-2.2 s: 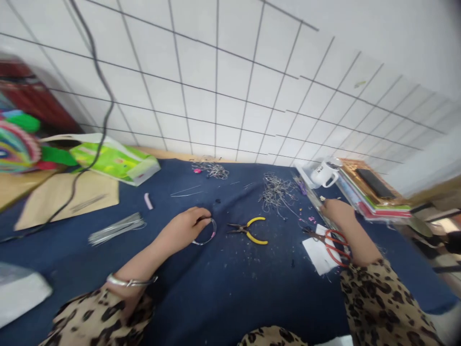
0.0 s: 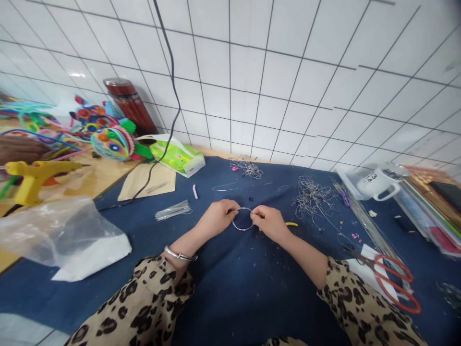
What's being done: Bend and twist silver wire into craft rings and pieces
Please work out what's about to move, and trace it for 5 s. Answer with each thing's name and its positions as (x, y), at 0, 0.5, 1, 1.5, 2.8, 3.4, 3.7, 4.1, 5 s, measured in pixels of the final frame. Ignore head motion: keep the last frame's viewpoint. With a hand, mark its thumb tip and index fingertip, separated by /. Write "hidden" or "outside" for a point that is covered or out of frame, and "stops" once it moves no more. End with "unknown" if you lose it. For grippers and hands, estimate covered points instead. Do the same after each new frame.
silver wire ring with pink binding: (243, 219) (243, 220) (243, 219) (235, 214) (229, 209) stops
left hand: (236, 211)/(242, 212) (235, 211)/(241, 213) (235, 212)/(243, 211) (228, 205)/(235, 204) (190, 194)/(194, 193) (173, 207)/(175, 206) (173, 206)/(174, 208) (169, 206)/(171, 207) (160, 200)/(164, 203)
right hand: (254, 215)/(252, 218) (254, 217)/(252, 220) (254, 216)/(252, 219) (251, 219)/(248, 219) (242, 239)/(240, 237) (242, 238)/(245, 241) stops

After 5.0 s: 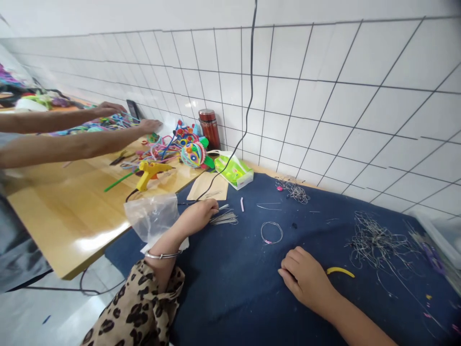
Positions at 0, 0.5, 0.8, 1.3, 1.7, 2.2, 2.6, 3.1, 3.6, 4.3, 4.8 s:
short silver wire piece: hidden hidden hidden hidden hidden (237, 212) (259, 240) (266, 248) (283, 250) (284, 252) (291, 246)
left hand: (217, 210)/(218, 213) (220, 213)/(221, 217) (223, 205)/(222, 209) (244, 223)/(241, 225) (227, 217)/(229, 218) (232, 218)/(232, 221) (251, 237)/(251, 241) (261, 246)/(263, 250) (275, 248)/(275, 251) (278, 256)/(280, 255) (285, 248)/(285, 250)
right hand: (285, 269)/(286, 276) (285, 270)/(286, 276) (285, 269)/(286, 276) (283, 271)/(286, 276) (283, 270)/(286, 275) (283, 270)/(286, 275) (288, 267)/(284, 267) (285, 274)/(285, 275) (295, 261)/(291, 256) (295, 258)/(288, 256) (296, 250)/(296, 255)

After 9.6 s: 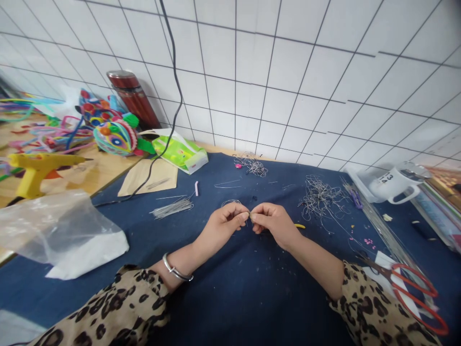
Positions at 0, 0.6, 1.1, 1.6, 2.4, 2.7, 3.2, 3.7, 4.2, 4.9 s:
yellow-handled pliers: (297, 227) (297, 227) (282, 239) (269, 222) (259, 227) stops
short silver wire piece: (250, 214) (246, 221) (243, 215) (238, 216) (239, 221) stops
left hand: (248, 214)/(249, 216) (243, 216)/(243, 221) (241, 214)/(246, 212) (239, 209)/(238, 214) (239, 212)/(236, 219) stops
right hand: (252, 216)/(252, 218) (265, 216)/(263, 219) (288, 249)/(281, 235) (270, 229)/(265, 220) (264, 235)/(259, 223) stops

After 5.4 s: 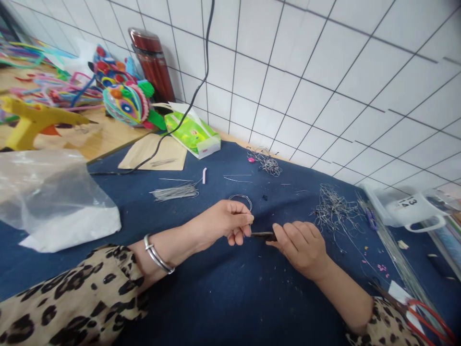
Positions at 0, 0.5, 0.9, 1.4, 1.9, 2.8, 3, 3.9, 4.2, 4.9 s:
yellow-handled pliers: (272, 235) (273, 236) (273, 238) (274, 239) (272, 236) (272, 238) (273, 233) (281, 219) (279, 223) (278, 227)
short silver wire piece: (251, 227) (253, 228) (253, 230) (254, 231) (252, 229) (256, 232) (255, 227) (263, 206) (265, 212) (266, 219)
left hand: (256, 217)/(250, 224) (258, 219)/(251, 225) (258, 220)/(252, 226) (258, 222)/(252, 228) (257, 218)/(251, 225) (251, 227)/(255, 233) (255, 221)/(256, 228) (265, 197)/(262, 203) (269, 203)/(263, 210) (271, 211)/(265, 219)
right hand: (272, 244)/(274, 227) (274, 241)/(274, 228) (277, 239)/(275, 228) (280, 237)/(276, 229) (273, 242)/(275, 228) (268, 245)/(272, 238) (270, 241)/(273, 234) (281, 229)/(285, 214) (281, 233)/(282, 218) (279, 237)/(281, 221)

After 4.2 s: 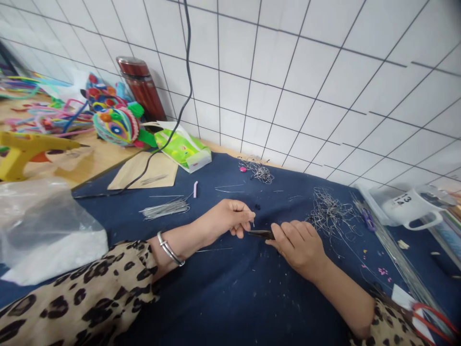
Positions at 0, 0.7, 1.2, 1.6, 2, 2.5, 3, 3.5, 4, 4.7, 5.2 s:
yellow-handled pliers: (269, 234) (269, 238) (268, 238) (268, 239) (264, 239) (266, 243) (268, 246) (268, 239) (265, 247) (277, 261) (277, 261)
short silver wire piece: (254, 223) (255, 230) (255, 231) (254, 231) (252, 228) (252, 233) (256, 238) (258, 234) (260, 231) (268, 242) (267, 242)
left hand: (256, 214)/(252, 221) (258, 222)/(253, 231) (259, 223)/(253, 231) (260, 223)/(252, 231) (255, 220)/(250, 228) (255, 225)/(253, 231) (254, 235)/(256, 238) (251, 216)/(252, 219) (261, 223)/(261, 229) (268, 242)/(270, 237) (270, 238)/(270, 244)
right hand: (272, 244)/(272, 227) (269, 248)/(270, 231) (269, 249)/(270, 232) (269, 249)/(270, 233) (266, 250)/(268, 235) (262, 252)/(269, 245) (264, 254)/(275, 252) (264, 251)/(270, 238) (263, 253)/(262, 242) (271, 244)/(267, 250) (268, 248)/(265, 252)

